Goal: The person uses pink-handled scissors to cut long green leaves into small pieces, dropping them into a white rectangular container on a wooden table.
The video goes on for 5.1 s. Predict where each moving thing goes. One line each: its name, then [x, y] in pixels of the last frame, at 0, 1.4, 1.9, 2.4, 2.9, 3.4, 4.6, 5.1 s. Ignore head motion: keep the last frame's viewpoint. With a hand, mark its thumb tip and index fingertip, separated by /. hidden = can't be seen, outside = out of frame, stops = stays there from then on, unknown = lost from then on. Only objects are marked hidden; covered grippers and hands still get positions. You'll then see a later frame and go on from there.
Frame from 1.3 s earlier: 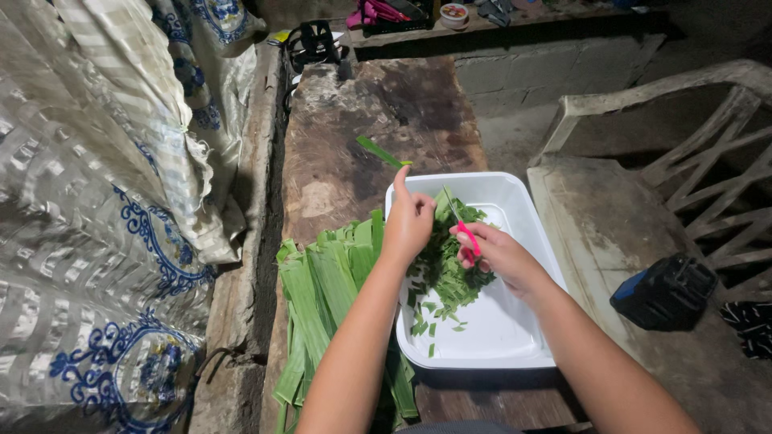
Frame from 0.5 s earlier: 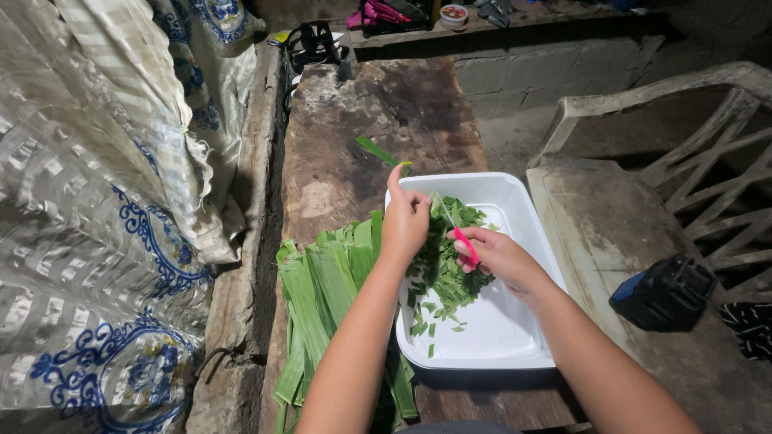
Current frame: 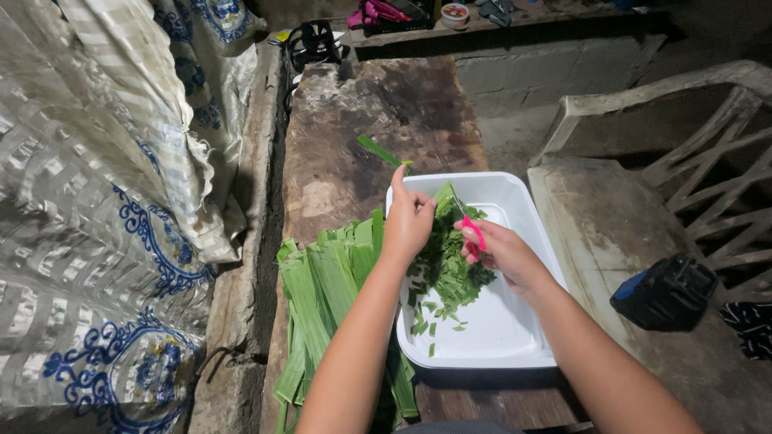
right hand: [467, 230]/[456, 229] [463, 237]/[451, 237] [463, 240]/[453, 230] [458, 243]/[448, 237] [459, 239]/[449, 233] [463, 238]/[453, 232] [459, 237]/[448, 236] [456, 245]/[448, 237]

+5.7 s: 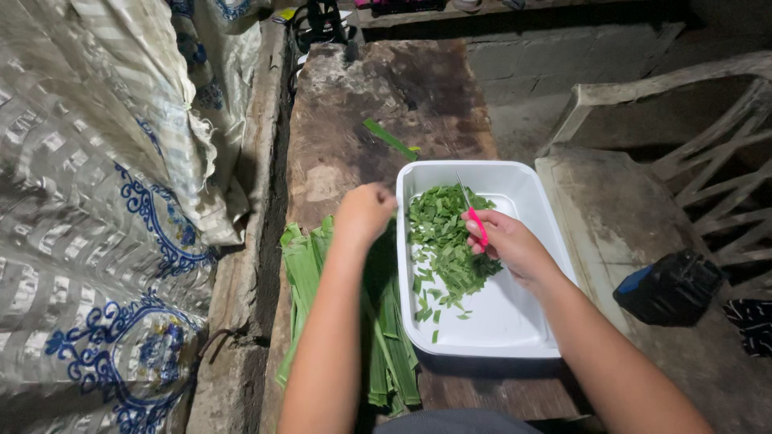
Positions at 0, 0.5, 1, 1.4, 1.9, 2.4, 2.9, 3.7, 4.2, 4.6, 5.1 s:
long green leaf: hidden hidden [382, 257] [370, 224] [386, 192] [436, 238] [435, 229] [439, 224] [442, 217] [443, 214] [444, 211]
left hand: [395, 203]/[383, 204] [397, 242]/[370, 231] [392, 228]/[385, 225] [369, 195]/[363, 196] [396, 158]/[400, 159] [441, 194]/[440, 199] [435, 192]/[434, 193] stops

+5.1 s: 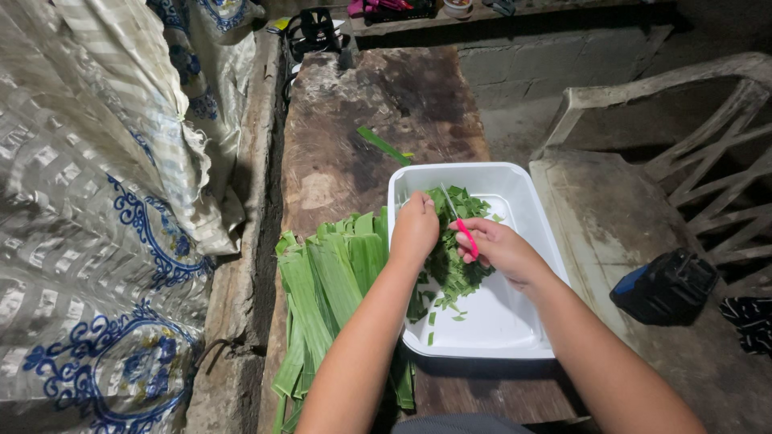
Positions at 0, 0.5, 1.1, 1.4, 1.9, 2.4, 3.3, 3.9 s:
long green leaf: [438, 217] [438, 215] [438, 214] [439, 212] [442, 208] [441, 209] [435, 210] [443, 202]
left hand: [430, 199]/[428, 203] [430, 198]/[427, 202] [431, 198]/[430, 202] [429, 197]/[427, 200] [432, 199]/[431, 202] [432, 197]/[430, 202] [422, 200]/[414, 187] [433, 202]/[413, 181]
right hand: [460, 236]/[449, 228] [458, 236]/[450, 227] [458, 234]/[449, 229] [462, 235]/[450, 231] [469, 223]/[455, 226] [462, 227]/[451, 230] [456, 242]/[446, 239] [471, 219]/[459, 225]

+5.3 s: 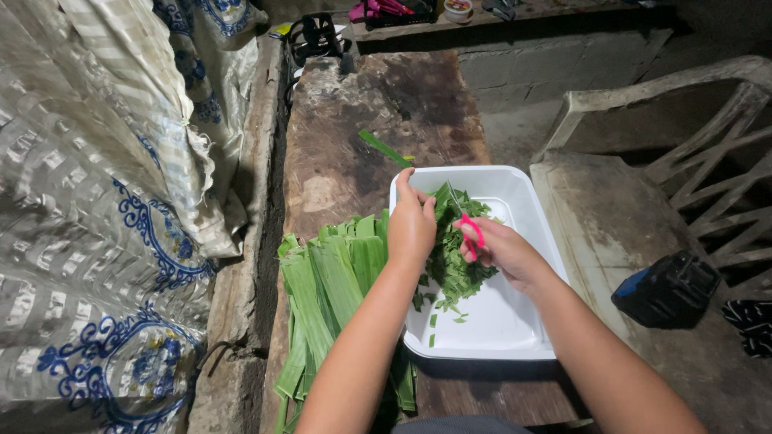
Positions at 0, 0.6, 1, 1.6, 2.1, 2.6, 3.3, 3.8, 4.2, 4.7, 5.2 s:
left hand: [431, 201]/[409, 170] [429, 200]/[406, 169] [429, 199]/[406, 169] [429, 199]/[404, 169] [427, 198]/[401, 170] [429, 200]/[402, 170] [428, 199]/[400, 170] [426, 199]/[397, 170] stops
right hand: [466, 226]/[454, 229] [463, 236]/[453, 229] [460, 238]/[450, 232] [456, 241]/[448, 237] [459, 239]/[449, 235] [467, 230]/[456, 226] [460, 235]/[449, 231] stops

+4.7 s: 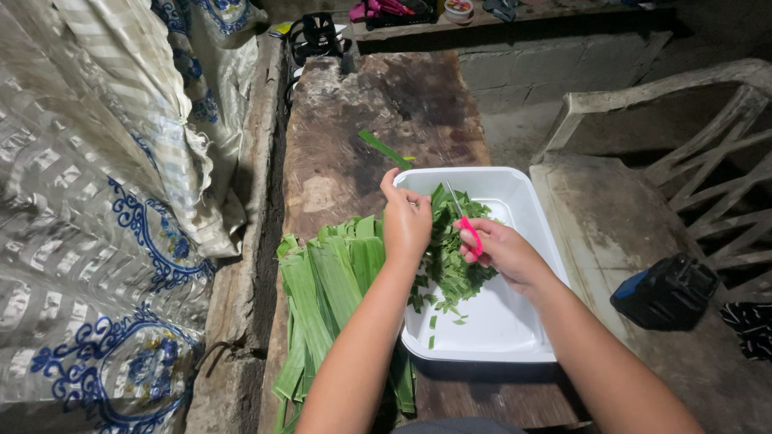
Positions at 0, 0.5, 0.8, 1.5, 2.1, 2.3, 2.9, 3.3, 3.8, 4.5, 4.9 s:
broad long green leaf: hidden hidden hidden hidden hidden hidden hidden [359, 289] [353, 257] [428, 271] [421, 273]
left hand: [426, 198]/[393, 170] [426, 197]/[393, 170] [426, 197]/[391, 170] [425, 193]/[383, 167] [423, 194]/[393, 174] [428, 192]/[421, 197] [392, 204]/[384, 206] [373, 254]/[367, 250] [359, 200]/[351, 207] [443, 203]/[439, 209] [431, 197]/[428, 208]

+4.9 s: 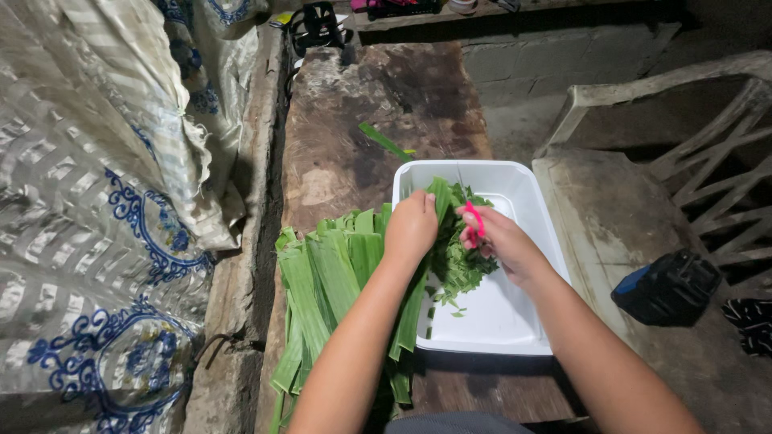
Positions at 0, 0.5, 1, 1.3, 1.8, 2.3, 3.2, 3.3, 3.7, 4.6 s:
pink-handled scissors: [469, 207] [461, 211] [464, 210] [465, 210] [461, 210] [456, 213] [455, 215] [451, 220] [448, 223] [459, 217]
broad long green leaf: [421, 270] [420, 266] [427, 260] [435, 249] [423, 247] [417, 261] [419, 256] stops
left hand: [431, 194]/[428, 206] [431, 200]/[427, 211] [432, 205]/[426, 209] [433, 198]/[425, 201] [412, 189]/[406, 184] [418, 207]/[409, 160] [413, 187]/[380, 160] [412, 187]/[378, 158] [421, 189]/[390, 157] [422, 192]/[392, 159]
right hand: [469, 215]/[458, 213] [461, 220]/[451, 220] [461, 218]/[453, 222] [461, 217]/[453, 222] [459, 220]/[450, 220] [458, 223]/[446, 223] [459, 232]/[449, 219] [458, 232]/[445, 220] [457, 239]/[450, 223] [461, 226]/[447, 224]

